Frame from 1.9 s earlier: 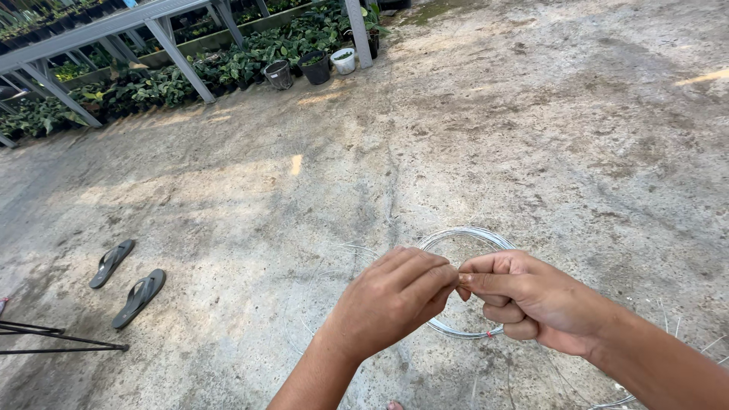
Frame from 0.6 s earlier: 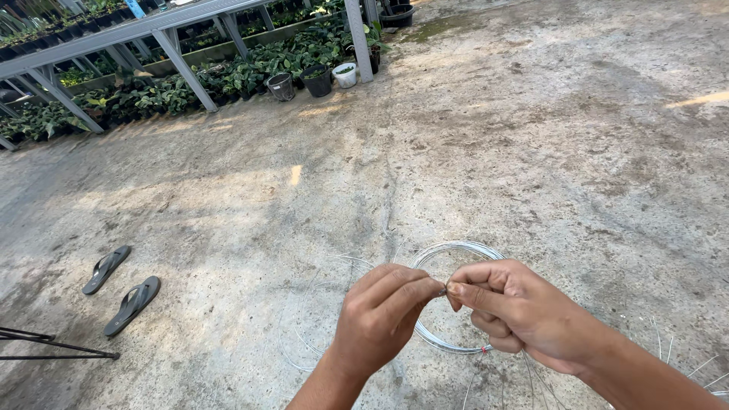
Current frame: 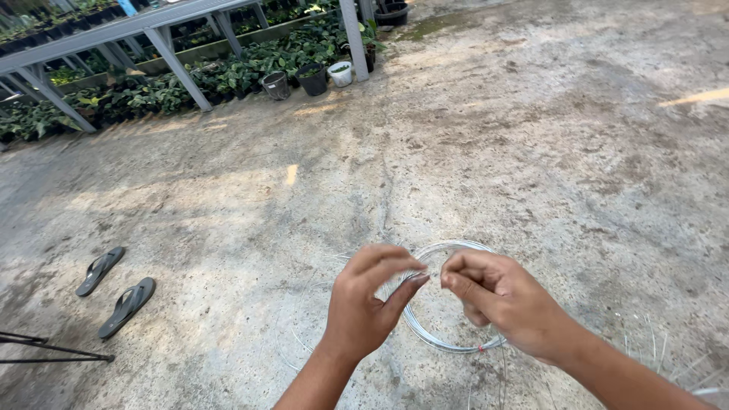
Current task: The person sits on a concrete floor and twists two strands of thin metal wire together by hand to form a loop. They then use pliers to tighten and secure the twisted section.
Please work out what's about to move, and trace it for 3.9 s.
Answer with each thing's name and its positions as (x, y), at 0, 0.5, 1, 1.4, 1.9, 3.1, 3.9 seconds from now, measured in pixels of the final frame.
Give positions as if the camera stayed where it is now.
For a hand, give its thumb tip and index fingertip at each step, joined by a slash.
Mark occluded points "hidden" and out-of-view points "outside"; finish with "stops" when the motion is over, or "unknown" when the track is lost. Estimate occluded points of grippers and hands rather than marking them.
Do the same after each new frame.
right hand: (445, 280)/(443, 291) (429, 276)/(425, 265) (432, 270)/(426, 287) (434, 276)/(428, 275) (431, 275)/(422, 285) (439, 274)/(438, 291) (432, 278)/(428, 269)

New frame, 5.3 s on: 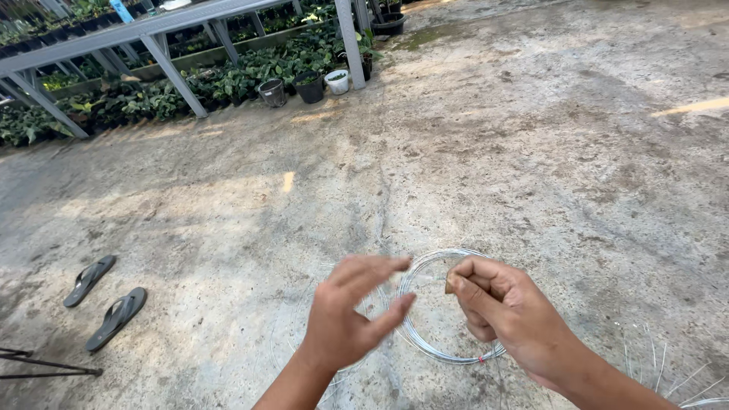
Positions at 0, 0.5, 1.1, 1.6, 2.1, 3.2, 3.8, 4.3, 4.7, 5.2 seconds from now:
thin twisted wire with loop: (442, 277) (431, 283) (432, 279) (459, 263) (535, 252) (593, 216) (535, 249) (500, 240) (498, 235) (494, 237)
left hand: (419, 295)/(414, 264) (423, 278)/(422, 278) (418, 262)/(409, 282) (386, 224)/(388, 247) (515, 287)/(524, 307) (497, 363)/(522, 366) (514, 294)/(499, 283) (494, 252)/(494, 247) (486, 249)/(492, 256) (482, 254)/(482, 259)
right hand: (454, 282)/(449, 297) (448, 282)/(445, 295) (445, 285)/(445, 296) (469, 266)/(468, 279) (560, 196)/(550, 205) (604, 171)/(599, 182) (542, 228)/(536, 228) (502, 233)/(498, 236) (497, 234)/(494, 234) (498, 228)/(497, 228)

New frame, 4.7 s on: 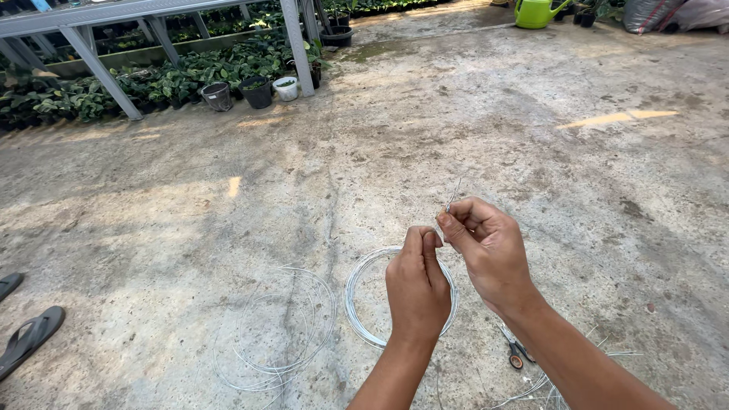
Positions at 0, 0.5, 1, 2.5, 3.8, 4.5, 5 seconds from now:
thin twisted wire with loop: (443, 221) (439, 224) (444, 233) (465, 227) (450, 242) (425, 258) (387, 257)
left hand: (433, 234)/(438, 240) (429, 240)/(430, 244) (442, 235)/(446, 255) (441, 300)/(448, 308) (420, 295)/(420, 284) (423, 240)/(425, 237) (229, 113)/(271, 136)
right hand: (442, 220)/(439, 221) (443, 215)/(442, 216) (445, 226)/(441, 230) (471, 214)/(468, 211) (455, 231)/(452, 229) (422, 278)/(421, 268) (347, 191)/(350, 179)

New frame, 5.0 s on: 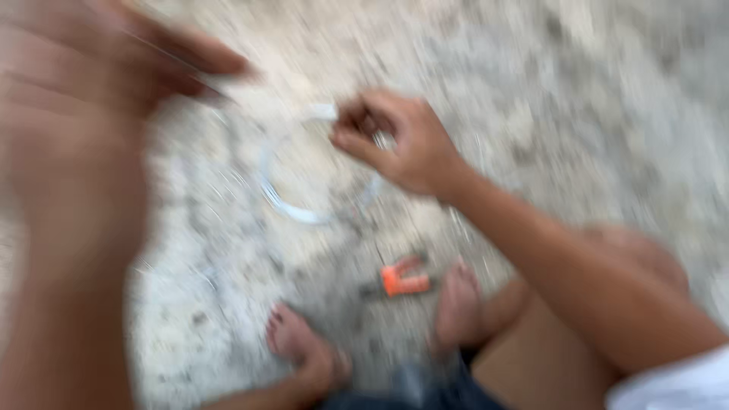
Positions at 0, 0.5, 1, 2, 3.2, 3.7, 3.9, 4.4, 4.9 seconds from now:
thin twisted wire with loop: (392, 224) (343, 221) (277, 219) hidden hidden (443, 203) (429, 223) (441, 226) (428, 225)
orange-handled pliers: (396, 280) (395, 247) (422, 291) (477, 245) (489, 239) (503, 251) (497, 262) (492, 270) (485, 266)
right hand: (347, 151)/(350, 138) (416, 256)/(403, 232) (427, 314)/(409, 295) (450, 273)/(440, 247) (466, 266)/(467, 235) (485, 276)/(476, 269) (484, 290)/(470, 282) (469, 290)/(467, 273) (463, 278)/(460, 254)

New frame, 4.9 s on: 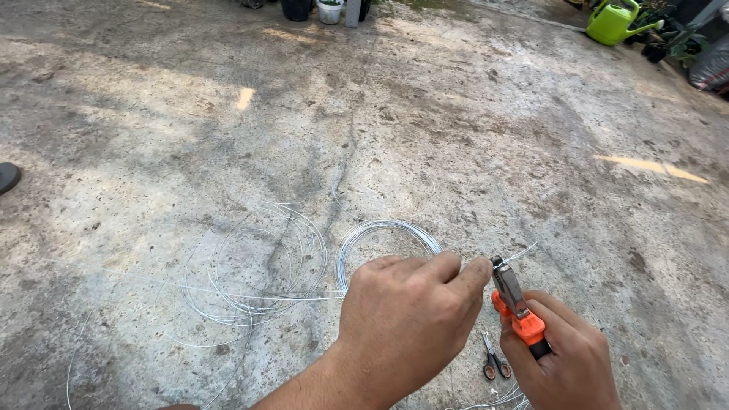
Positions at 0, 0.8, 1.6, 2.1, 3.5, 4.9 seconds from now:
thin twisted wire with loop: (501, 264) (490, 268) (513, 290) (524, 300) (527, 311) (504, 295)
orange-handled pliers: (522, 319) (503, 325) (534, 323) (543, 325) (540, 335) (526, 345)
left hand: (481, 290)/(482, 268) (475, 282)/(466, 283) (490, 306)/(494, 297) (505, 313)/(508, 301) (506, 328)/(511, 315) (481, 311)/(489, 301)
right hand: (507, 329)/(511, 302) (476, 338)/(478, 328) (507, 319)/(509, 274) (521, 313)/(523, 279) (512, 324)/(516, 291) (504, 347)/(508, 305)

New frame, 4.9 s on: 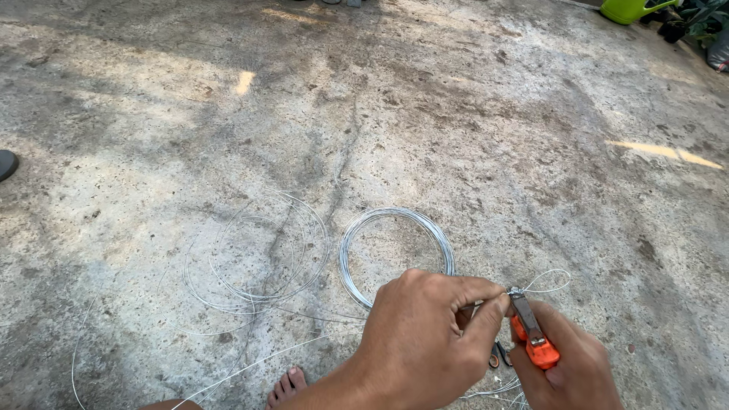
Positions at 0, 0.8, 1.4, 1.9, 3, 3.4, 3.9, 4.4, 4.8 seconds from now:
thin twisted wire with loop: (516, 293) (485, 287) (454, 318) (478, 270) (411, 247) (399, 230) (435, 252) (461, 262) (453, 263)
orange-handled pliers: (536, 343) (521, 353) (518, 368) (508, 341) (526, 319) (566, 328) (419, 324) (446, 322) (451, 323)
left hand: (492, 312)/(500, 300) (468, 306)/(476, 286) (490, 313)/(478, 306) (477, 270)/(466, 275) (409, 238)/(410, 224) (396, 222)/(396, 223) (424, 250)/(421, 262) (450, 269)/(447, 265) (452, 274)/(451, 270)
right hand: (513, 344)/(518, 301) (504, 364)/(507, 322) (501, 377)/(496, 325) (511, 355)/(511, 314) (506, 333)/(506, 298) (540, 337)/(540, 290) (408, 340)/(402, 320) (439, 339)/(431, 317) (446, 342)/(438, 318)

